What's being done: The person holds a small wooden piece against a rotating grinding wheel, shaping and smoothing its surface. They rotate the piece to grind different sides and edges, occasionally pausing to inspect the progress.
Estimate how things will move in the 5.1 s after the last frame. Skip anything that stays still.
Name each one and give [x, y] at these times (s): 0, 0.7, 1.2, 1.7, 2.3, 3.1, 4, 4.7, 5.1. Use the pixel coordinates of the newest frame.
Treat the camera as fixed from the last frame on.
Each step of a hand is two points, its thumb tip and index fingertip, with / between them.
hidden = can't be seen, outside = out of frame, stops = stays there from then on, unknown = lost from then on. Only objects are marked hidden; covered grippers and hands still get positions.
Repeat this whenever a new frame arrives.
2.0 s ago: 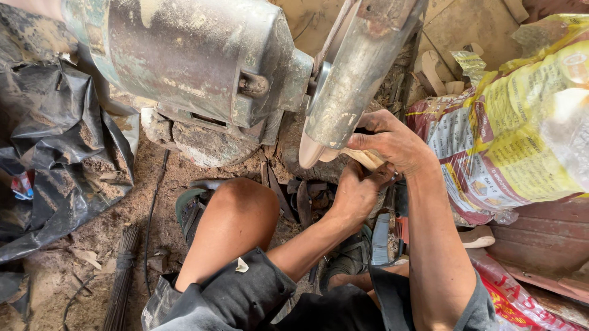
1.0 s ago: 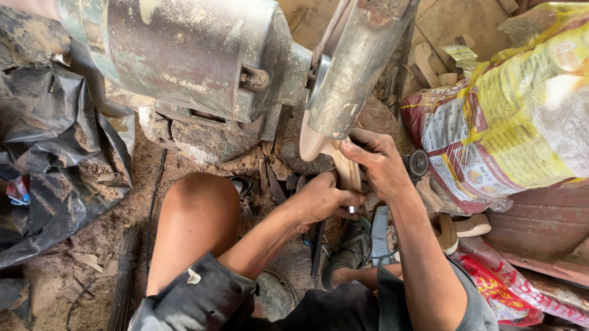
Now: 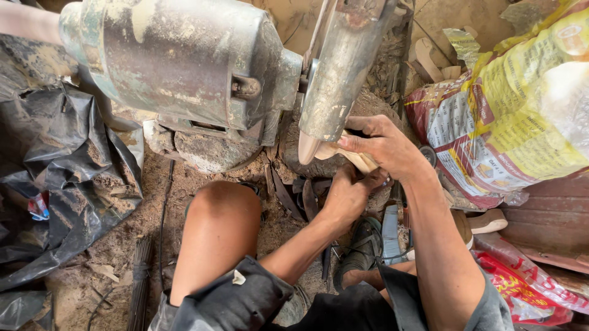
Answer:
curved wooden handle with metal ferrule: [354, 156] [349, 147] [348, 143] [353, 140] [352, 153] [317, 210] [260, 229] [284, 215] [287, 201]
left hand: [383, 170]/[384, 167] [386, 156]/[388, 152] [381, 150]/[380, 142] [385, 145]/[388, 140] [381, 174]/[380, 164] [280, 219]/[280, 190] [253, 203]/[257, 187] [257, 209]/[240, 172] [268, 199]/[260, 176]
right hand: [341, 144]/[331, 130] [344, 142]/[342, 125] [336, 137]/[327, 119] [342, 136]/[329, 114] [340, 135]/[332, 130] [355, 211]/[343, 188] [293, 252]/[280, 244] [326, 226]/[316, 201] [313, 215]/[315, 183]

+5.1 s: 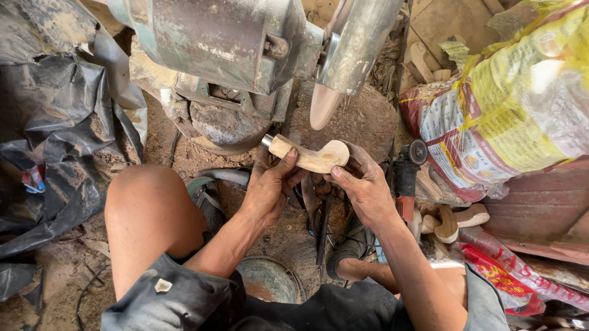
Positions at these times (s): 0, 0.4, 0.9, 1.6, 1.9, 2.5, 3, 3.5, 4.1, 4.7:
curved wooden handle with metal ferrule: [308, 159] [306, 143] [307, 135] [299, 139] [300, 140] [306, 132] [298, 138] [300, 138] [304, 132] [301, 139]
left hand: [293, 154]/[280, 138] [293, 137]/[278, 134] [292, 126]/[290, 129] [283, 129]/[283, 128] [287, 133]/[278, 124] [291, 123]/[296, 125] [281, 130]/[279, 129] [289, 130]/[282, 124] [287, 123]/[293, 128] [291, 133]/[280, 118]
right hand: [336, 168]/[335, 144] [331, 147]/[333, 126] [330, 133]/[333, 117] [320, 142]/[326, 123] [326, 146]/[329, 125] [327, 134]/[334, 116] [313, 146]/[324, 126] [322, 147]/[327, 125] [320, 137]/[330, 123] [322, 151]/[329, 129]

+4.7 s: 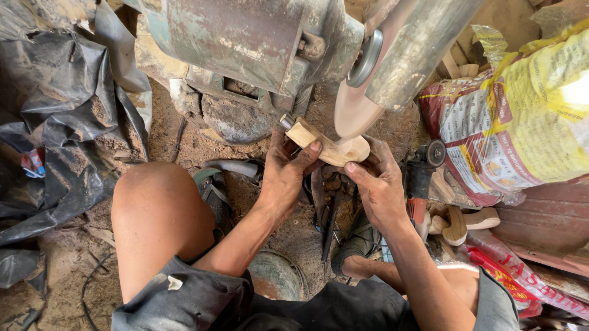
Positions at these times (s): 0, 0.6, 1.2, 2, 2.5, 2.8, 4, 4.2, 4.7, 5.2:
curved wooden handle with metal ferrule: [326, 148] [329, 139] [353, 147] [386, 128] [384, 125] [383, 124] [354, 138] [346, 139] [373, 136] [381, 129]
left hand: [317, 143]/[303, 122] [314, 127]/[311, 124] [308, 141]/[309, 136] [343, 150]/[348, 149] [342, 145]/[345, 146] [339, 144]/[344, 144] [316, 152]/[320, 151] [307, 156]/[311, 153] [335, 151]/[340, 154] [338, 144]/[343, 146]
right hand: [350, 165]/[356, 137] [355, 146]/[361, 127] [382, 147]/[384, 122] [391, 138]/[400, 108] [390, 130]/[399, 101] [388, 126]/[399, 100] [360, 135]/[377, 109] [350, 140]/[368, 113] [380, 141]/[382, 121] [381, 134]/[392, 111]

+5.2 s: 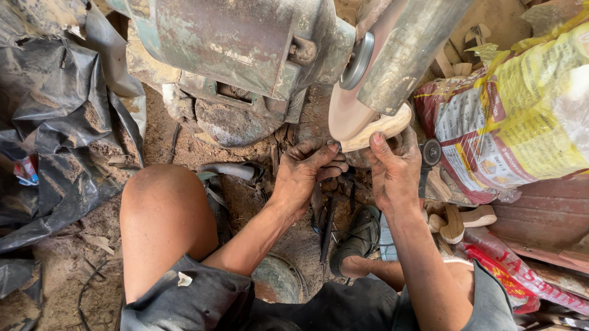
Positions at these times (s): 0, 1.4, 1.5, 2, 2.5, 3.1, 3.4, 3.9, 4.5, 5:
curved wooden handle with metal ferrule: [375, 131] [363, 145] [368, 144] [384, 132] [381, 128] [371, 129] [358, 134] [334, 139] [334, 146] [369, 141]
left hand: [334, 146]/[338, 148] [319, 160]/[322, 155] [326, 156]/[328, 152] [338, 146]/[343, 147] [334, 145]/[339, 147] [325, 147]/[328, 147] [316, 148]/[320, 150] [292, 150]/[297, 149] [292, 157]/[297, 153] [330, 152]/[334, 152]
right hand: [376, 136]/[387, 112] [364, 153]/[375, 127] [371, 151]/[382, 124] [383, 141]/[400, 115] [379, 138]/[395, 112] [368, 137]/[386, 113] [358, 138]/[376, 118] [330, 143]/[353, 130] [330, 154]/[346, 137] [371, 147]/[379, 127]

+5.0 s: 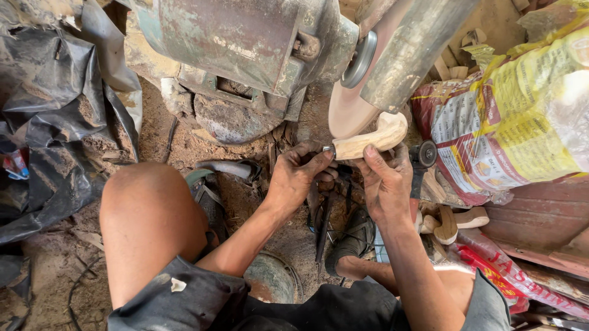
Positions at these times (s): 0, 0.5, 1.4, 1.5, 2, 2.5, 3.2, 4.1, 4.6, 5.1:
curved wooden handle with metal ferrule: [370, 142] [376, 134] [341, 142] [333, 143] [328, 156] [370, 145] [383, 134] [374, 133] [359, 139] [337, 143]
left hand: [331, 152]/[334, 153] [333, 147]/[336, 151] [295, 153]/[301, 151] [288, 152]/[295, 152] [283, 160]/[288, 153] [325, 157]/[328, 154] [336, 150]/[339, 147] [329, 151]/[332, 150] [316, 151]/[321, 155] [293, 151]/[297, 151]
right hand: [371, 149]/[379, 128] [374, 139]/[393, 114] [332, 148]/[357, 122] [324, 149]/[348, 126] [318, 165]/[339, 142] [372, 152]/[382, 123] [384, 141]/[393, 116] [376, 139]/[384, 119] [361, 141]/[371, 124] [335, 145]/[351, 134]

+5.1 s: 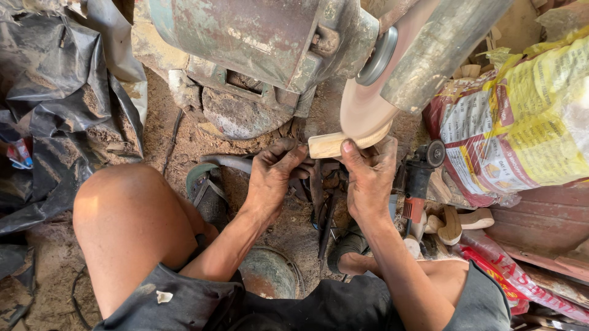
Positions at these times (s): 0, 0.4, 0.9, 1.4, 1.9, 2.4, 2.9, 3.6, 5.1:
curved wooden handle with metal ferrule: [349, 143] [367, 145] [391, 134] [385, 133] [362, 139] [382, 143] [389, 134] [365, 137] [394, 143]
left hand: [303, 149]/[308, 148] [324, 155]/[327, 153] [346, 147]/[350, 151] [340, 146]/[344, 148] [319, 149]/[324, 148] [340, 157]/[345, 157] [344, 148]/[350, 147] [320, 151]/[326, 150] [347, 157]/[344, 148]
right hand: [348, 145]/[364, 133] [368, 154]/[371, 129] [389, 142]/[397, 117] [384, 140]/[393, 117] [361, 146]/[370, 123] [386, 156]/[383, 134] [391, 142]/[391, 124] [364, 145]/[368, 127] [395, 152]/[402, 127]

